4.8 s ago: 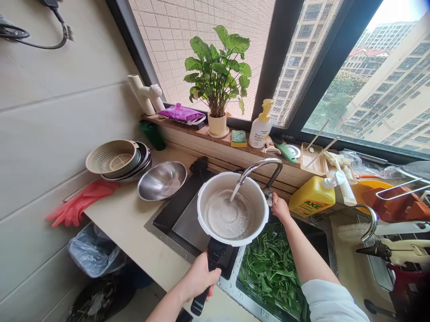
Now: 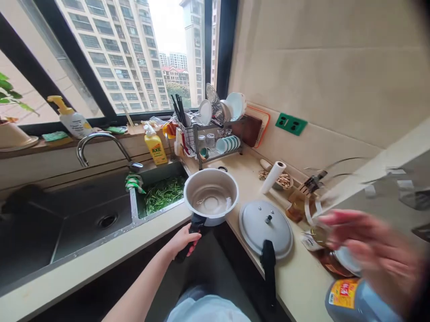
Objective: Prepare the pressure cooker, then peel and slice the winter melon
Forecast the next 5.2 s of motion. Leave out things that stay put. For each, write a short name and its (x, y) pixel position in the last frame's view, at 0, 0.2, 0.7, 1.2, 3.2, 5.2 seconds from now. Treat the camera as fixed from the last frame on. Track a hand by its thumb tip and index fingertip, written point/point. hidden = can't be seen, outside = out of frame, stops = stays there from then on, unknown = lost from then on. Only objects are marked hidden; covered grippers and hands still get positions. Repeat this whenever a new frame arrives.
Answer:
wire steaming rack: hidden (218, 178) (211, 200) hidden hidden hidden
right hand: (337, 229)/(329, 211) (219, 201)/(218, 196) (209, 214)/(210, 209) unknown

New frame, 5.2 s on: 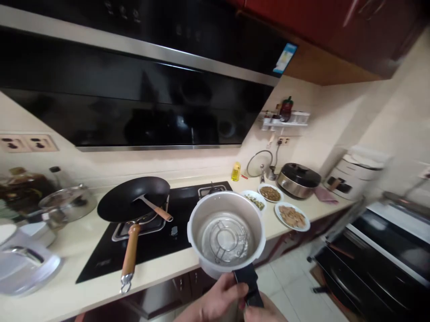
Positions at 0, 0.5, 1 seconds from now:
silver pressure cooker pot: (226, 233) (226, 183) (222, 176)
wire steaming rack: (227, 239) (228, 185) (223, 179)
left hand: (248, 284)/(249, 301) (245, 196)/(245, 201) (236, 190)/(236, 194)

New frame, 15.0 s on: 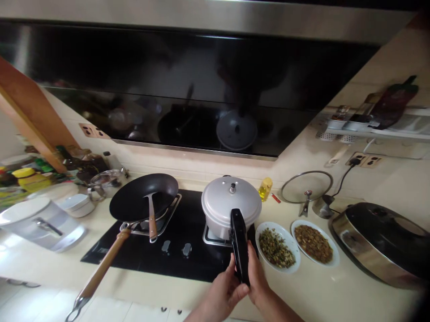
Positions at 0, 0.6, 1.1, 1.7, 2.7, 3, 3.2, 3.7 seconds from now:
left hand: (245, 287)/(236, 251) (237, 276)/(228, 254) (235, 277)/(227, 257) (215, 296)/(211, 309) (184, 250)/(188, 253) (185, 249)/(188, 252) stops
right hand: (248, 239)/(240, 241) (241, 242)/(224, 253) (239, 252)/(224, 251) (238, 261)/(225, 256) (263, 287)/(256, 288) (263, 282)/(256, 285) (259, 280)/(253, 285) (257, 276)/(250, 282)

